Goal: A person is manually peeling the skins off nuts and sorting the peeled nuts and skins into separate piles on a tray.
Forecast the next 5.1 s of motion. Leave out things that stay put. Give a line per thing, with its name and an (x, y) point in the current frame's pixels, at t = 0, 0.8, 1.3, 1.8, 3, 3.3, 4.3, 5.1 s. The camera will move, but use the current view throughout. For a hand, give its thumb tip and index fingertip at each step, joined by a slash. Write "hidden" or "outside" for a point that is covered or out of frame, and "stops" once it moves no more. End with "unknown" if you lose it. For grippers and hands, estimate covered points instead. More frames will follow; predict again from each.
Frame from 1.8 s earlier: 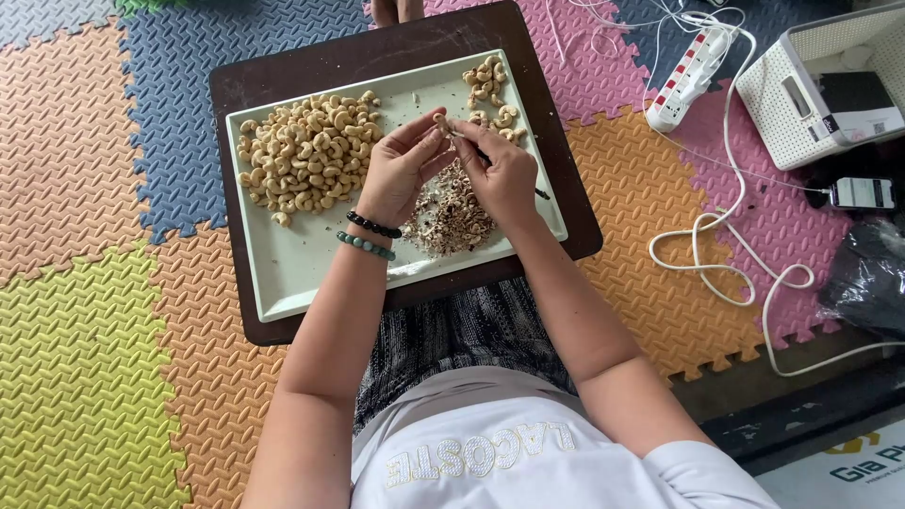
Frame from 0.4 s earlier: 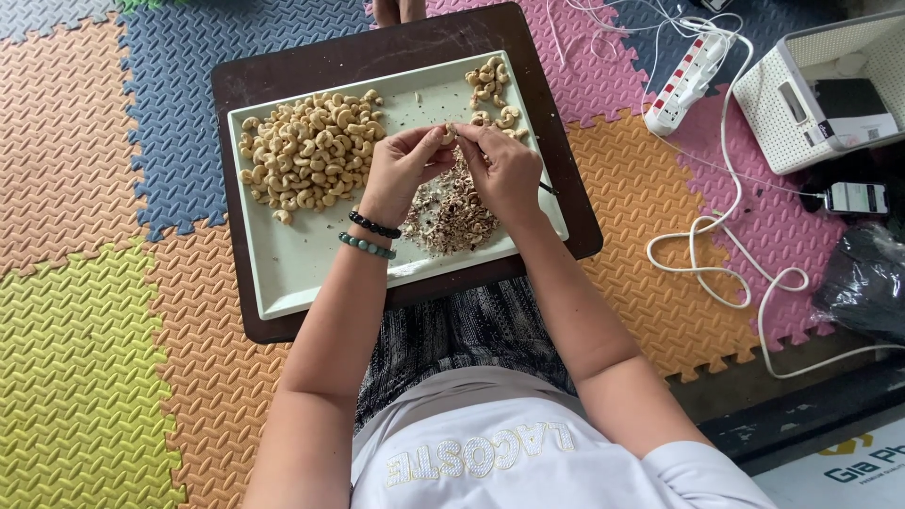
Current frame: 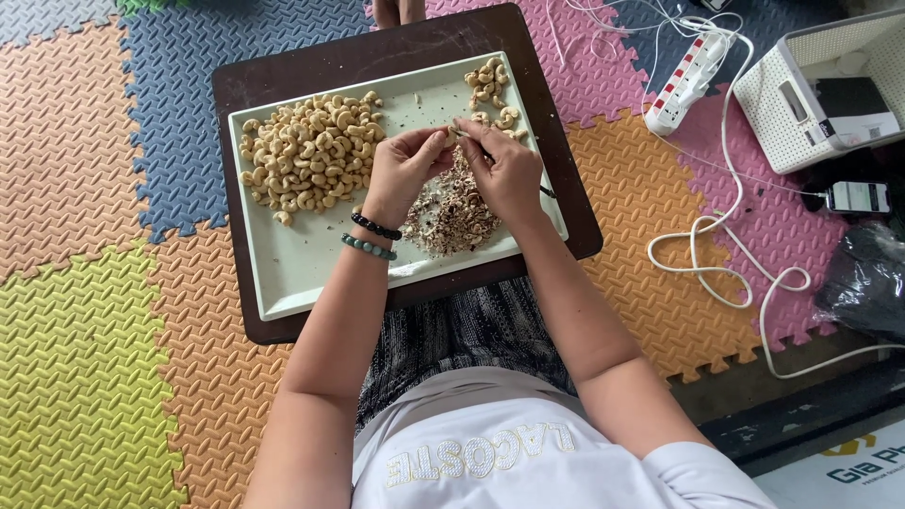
small black-handled peeling knife: (488, 158) (518, 147) (520, 147) (505, 152) (486, 156) stops
left hand: (437, 133)/(443, 128) (348, 97)/(360, 103) (479, 150)/(481, 152) (445, 133)/(441, 117) (443, 128)/(439, 119) (434, 128)/(431, 120) (446, 139)/(442, 124) (449, 140)/(442, 123)
right hand: (463, 136)/(458, 125) (504, 118)/(501, 100) (506, 118)/(510, 97) (482, 128)/(476, 115) (465, 134)/(455, 121) (467, 133)/(461, 115) (459, 142)/(451, 128) (461, 138)/(453, 125)

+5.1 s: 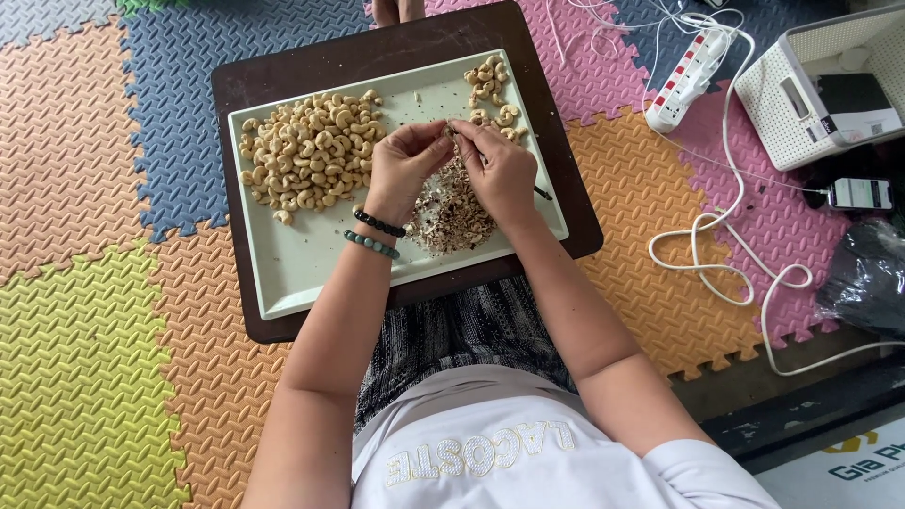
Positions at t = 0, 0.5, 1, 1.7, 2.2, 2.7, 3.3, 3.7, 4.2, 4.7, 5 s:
left hand: (449, 139)/(442, 122) (451, 140)/(443, 125) (454, 139)/(446, 126) (450, 135)/(439, 121) (448, 135)/(434, 122) (449, 136)/(434, 122) (448, 135)/(435, 123) (448, 138)/(437, 123) (448, 136)/(437, 123) (443, 132)/(438, 121) (434, 124)/(434, 116)

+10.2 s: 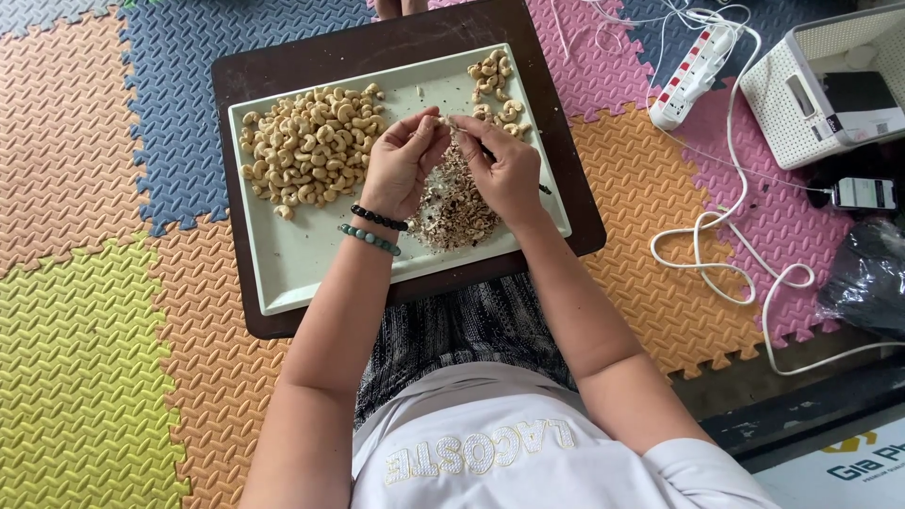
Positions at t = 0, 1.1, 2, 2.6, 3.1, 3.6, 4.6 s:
left hand: (426, 121)/(431, 113) (456, 140)/(443, 114) (449, 141)/(443, 126) (450, 137)/(445, 137) (444, 133)/(438, 112) (447, 138)/(440, 116) (442, 129)/(442, 116)

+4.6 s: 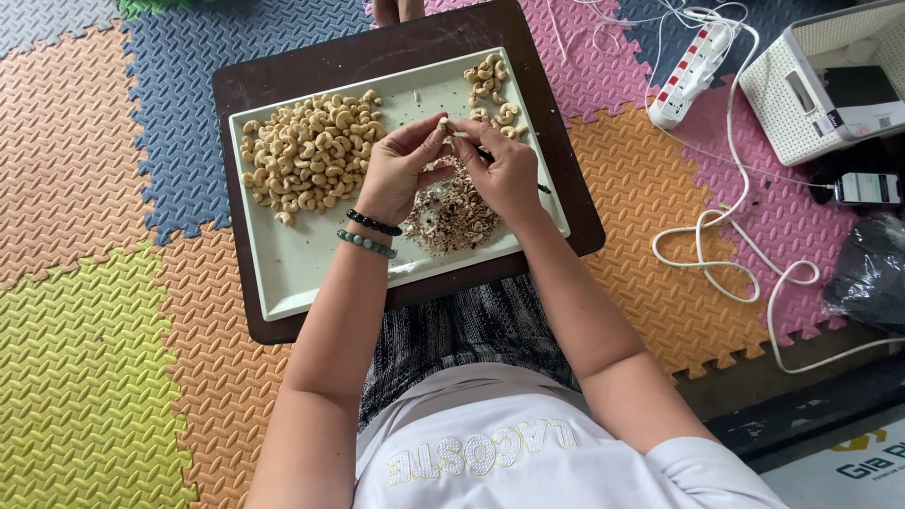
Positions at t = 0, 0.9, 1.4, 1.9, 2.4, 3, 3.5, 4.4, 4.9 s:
small black-handled peeling knife: (485, 154) (487, 156) (487, 162) (491, 161) (486, 163) (487, 161) (486, 159) (508, 152) (491, 160)
left hand: (441, 129)/(441, 116) (446, 136)/(447, 127) (442, 130)/(446, 142) (440, 136)/(445, 130) (442, 138)/(446, 135) (440, 136)/(437, 130) (444, 136)/(441, 134) (470, 131)/(474, 127) (441, 138)/(443, 117)
right hand: (456, 138)/(452, 127) (461, 137)/(457, 119) (461, 146)/(455, 132) (466, 141)/(460, 126) (466, 145)/(459, 134) (458, 144)/(454, 134) (462, 138)/(455, 130) (493, 128)/(488, 112) (467, 137)/(461, 123)

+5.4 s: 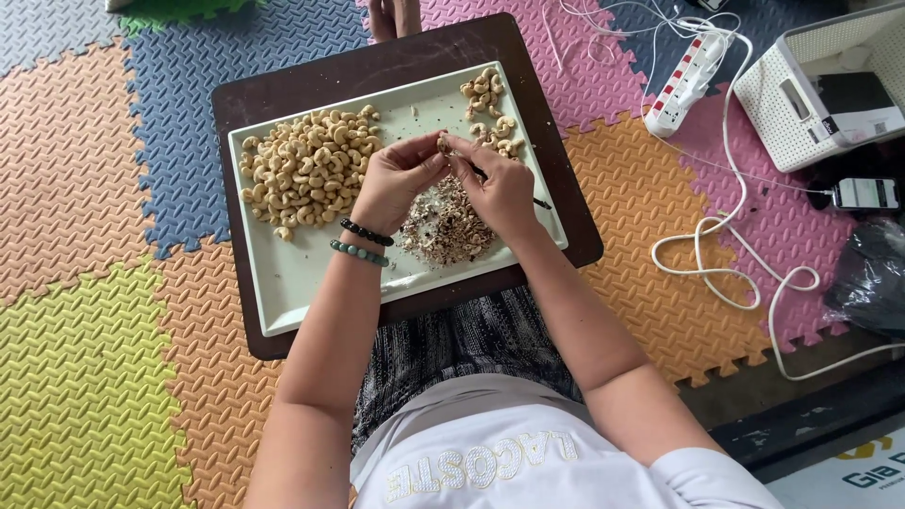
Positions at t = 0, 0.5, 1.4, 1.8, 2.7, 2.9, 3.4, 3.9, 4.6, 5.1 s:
left hand: (440, 157)/(437, 132) (439, 154)/(439, 141) (433, 149)/(437, 137) (428, 143)/(431, 135) (437, 152)/(434, 123) (442, 156)/(435, 126) (440, 158)/(438, 134) (439, 154)/(438, 146) stops

